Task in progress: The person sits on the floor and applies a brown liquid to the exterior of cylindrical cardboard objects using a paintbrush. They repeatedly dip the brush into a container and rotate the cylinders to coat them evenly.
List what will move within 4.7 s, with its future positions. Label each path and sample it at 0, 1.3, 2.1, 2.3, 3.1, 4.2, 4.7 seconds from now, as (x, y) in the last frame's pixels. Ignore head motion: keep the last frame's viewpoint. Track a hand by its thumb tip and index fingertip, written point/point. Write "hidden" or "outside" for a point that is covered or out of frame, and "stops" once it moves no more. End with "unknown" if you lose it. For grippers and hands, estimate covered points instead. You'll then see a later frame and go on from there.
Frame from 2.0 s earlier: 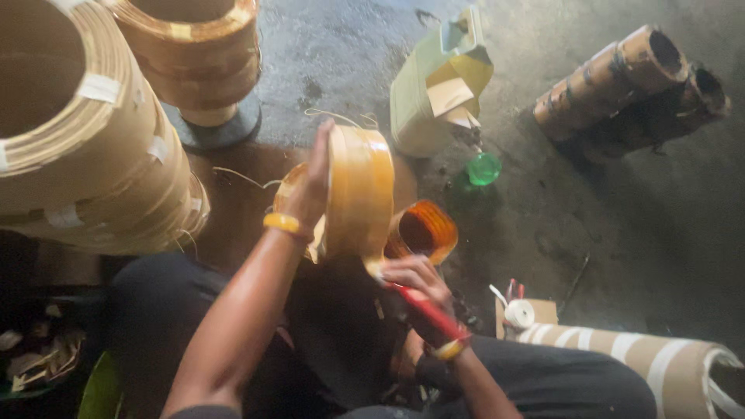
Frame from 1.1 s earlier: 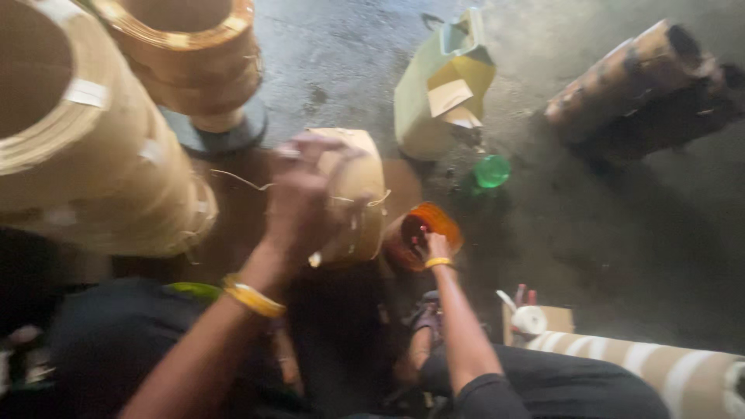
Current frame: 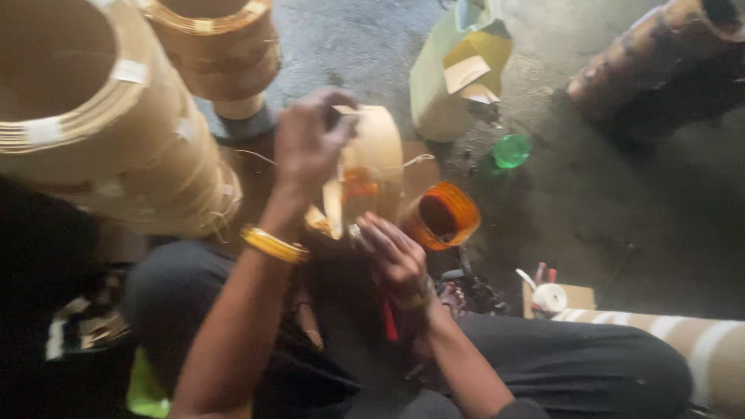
red-handled paintbrush: (382, 285) (442, 205) (387, 217) (394, 118) (531, 173) (453, 176) (390, 281)
left hand: (357, 117)/(356, 106) (299, 109)/(308, 100) (272, 109)/(277, 95) (285, 120)/(294, 113) (334, 108)/(380, 120) (282, 130)/(295, 131) (301, 138)/(307, 134)
right hand: (366, 245)/(354, 230) (411, 228)/(409, 211) (375, 237)/(367, 226) (380, 144)/(374, 130) (495, 187)/(503, 177) (434, 172)/(440, 163) (377, 257)/(373, 242)

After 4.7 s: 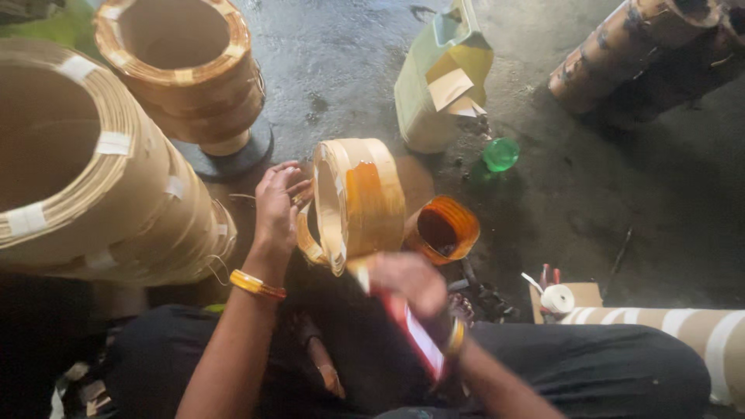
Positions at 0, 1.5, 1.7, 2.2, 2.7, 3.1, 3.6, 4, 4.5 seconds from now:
red-handled paintbrush: (398, 312) (387, 292) (378, 324) (374, 86) (471, 232) (448, 228) (391, 182) (389, 240) (377, 172)
large taped cardboard ring: (359, 204) (358, 203) (361, 204) (360, 203) (334, 198) (301, 212) (310, 205) stops
left hand: (291, 172)/(297, 166) (294, 183)/(370, 186) (303, 185)/(374, 188) (304, 178)/(363, 178) (243, 162)/(322, 176) (217, 186)/(248, 179) (225, 174)/(261, 171) (229, 173)/(267, 168) (230, 173)/(270, 170)
right hand: (383, 288)/(377, 274) (374, 265)/(368, 255) (372, 308)/(364, 295) (356, 104)/(361, 104) (454, 232)/(453, 224) (438, 228)/(441, 224) (389, 178)/(386, 167) (355, 259)/(347, 239) (343, 168)/(338, 158)

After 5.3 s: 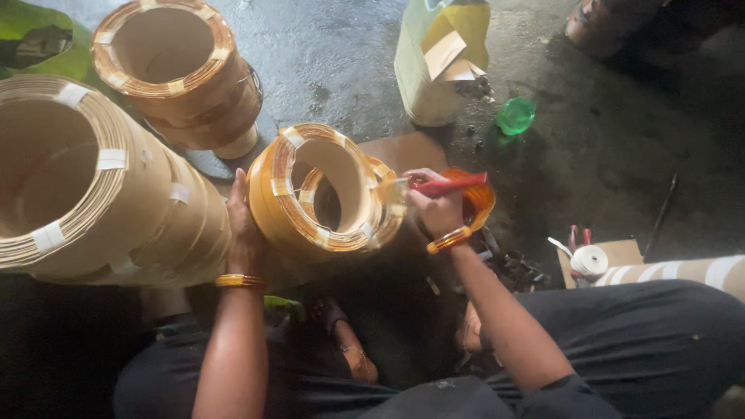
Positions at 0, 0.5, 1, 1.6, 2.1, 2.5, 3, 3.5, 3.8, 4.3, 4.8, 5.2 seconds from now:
red-handled paintbrush: (433, 186) (424, 227) (488, 191) (332, 212) (422, 220) (428, 184) (454, 237) (450, 243) (455, 245) (449, 250) (441, 221) (406, 201)
large taped cardboard ring: (320, 190) (321, 184) (356, 189) (353, 191) (353, 191) (353, 191) (346, 197) (333, 202) (298, 221) (279, 222) (295, 213) (331, 218)
stack of varnished cardboard rings: (347, 204) (347, 204) (347, 204) (347, 204) (347, 204) (347, 204) (347, 204) (347, 204) (395, 221) (381, 229) (380, 224) (347, 219)
left hand: (237, 172)/(272, 163) (292, 176)/(299, 160) (386, 240)/(393, 205) (220, 167)/(208, 155) (272, 177)/(262, 166) (320, 183)/(312, 175) (381, 257)/(367, 228) (412, 266)/(426, 241) (402, 256)/(400, 239) (389, 262)/(389, 243) (375, 311)/(362, 294) (363, 266)/(358, 272)
right hand: (405, 194)/(403, 181) (415, 231)/(411, 215) (462, 181)/(469, 161) (334, 224)/(327, 228) (413, 238)/(402, 237) (415, 185)/(403, 179) (440, 253)/(435, 245) (452, 247)/(446, 242) (458, 250)/(456, 244) (455, 256)/(454, 248) (440, 226)/(441, 214) (391, 217)/(392, 199)

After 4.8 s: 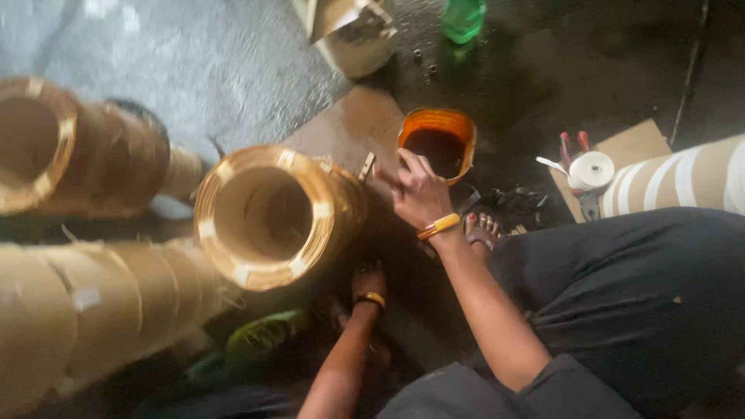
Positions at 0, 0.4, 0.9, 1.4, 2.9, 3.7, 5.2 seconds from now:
red-handled paintbrush: (402, 180) (369, 165) (356, 176) (351, 202) (508, 108) (486, 129) (440, 123)
large taped cardboard ring: (268, 219) (299, 213) (298, 238) (257, 237) (107, 362) stops
stack of varnished cardboard rings: (346, 204) (314, 216) (316, 228) (283, 230) (302, 208) stops
small varnished cardboard ring: hidden hidden hidden hidden (330, 119) (341, 136) (341, 136)
pale green jerrycan with cardboard scraps: (349, 26) (349, 26) (349, 26) (349, 26) (349, 26) outside outside
left hand: (384, 281)/(369, 267) (354, 244)/(357, 248) (320, 248)/(327, 248) (264, 257)/(268, 263) (370, 145)/(350, 147) (342, 5)/(354, 7) unknown
right hand: (402, 187)/(400, 173) (358, 189)/(355, 168) (342, 185)/(336, 180) (354, 225)/(342, 210) (481, 104)/(491, 88) (459, 129)/(467, 115) (415, 116)/(418, 106)

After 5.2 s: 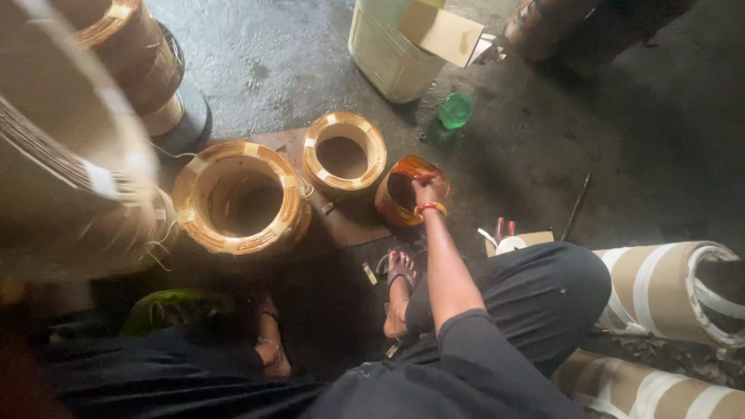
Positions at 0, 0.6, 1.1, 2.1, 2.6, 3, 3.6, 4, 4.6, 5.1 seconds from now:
red-handled paintbrush: (426, 180) (449, 202) (319, 131) (276, 265) (319, 109) (319, 267) (236, 85) (271, 316) (266, 124) (311, 123)
large taped cardboard ring: hidden (238, 182) (244, 171) (241, 170) (250, 176) (256, 171) (241, 173) (242, 171) (253, 169) (232, 176)
right hand: (410, 167)/(415, 161) (448, 188)/(447, 184) (298, 147)/(285, 129) (253, 227)/(234, 220) (303, 139)/(295, 125) (300, 221)/(293, 212) (218, 114)/(204, 108) (264, 293)/(244, 283) (232, 128)/(238, 114) (284, 155)/(279, 140)

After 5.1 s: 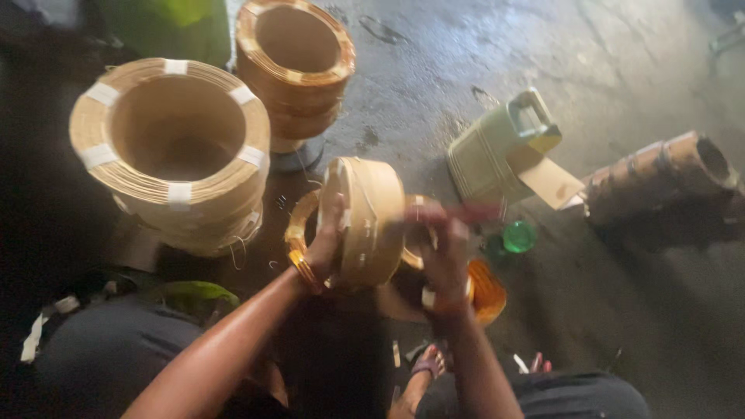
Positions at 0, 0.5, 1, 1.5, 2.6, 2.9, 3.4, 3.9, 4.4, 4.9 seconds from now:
red-handled paintbrush: (448, 213) (380, 342) (408, 176) (510, 288) (505, 265) (432, 260) (401, 293) (386, 346) (426, 167) (358, 347)
left hand: (336, 194)/(373, 204) (324, 182)/(337, 189) (330, 191)/(339, 195) (355, 176)/(364, 171) (326, 168)/(356, 164) (327, 177)/(373, 189) (304, 181)/(319, 181) (332, 166)/(364, 177) (332, 190)/(369, 189) (313, 186)/(377, 209)
right hand: (414, 227)/(415, 214) (371, 309)/(366, 295) (391, 183)/(381, 175) (483, 288)/(483, 277) (516, 273)/(515, 268) (407, 253)/(405, 234) (375, 287)/(372, 269) (384, 308)/(382, 300) (408, 188)/(410, 176) (352, 321)/(348, 312)

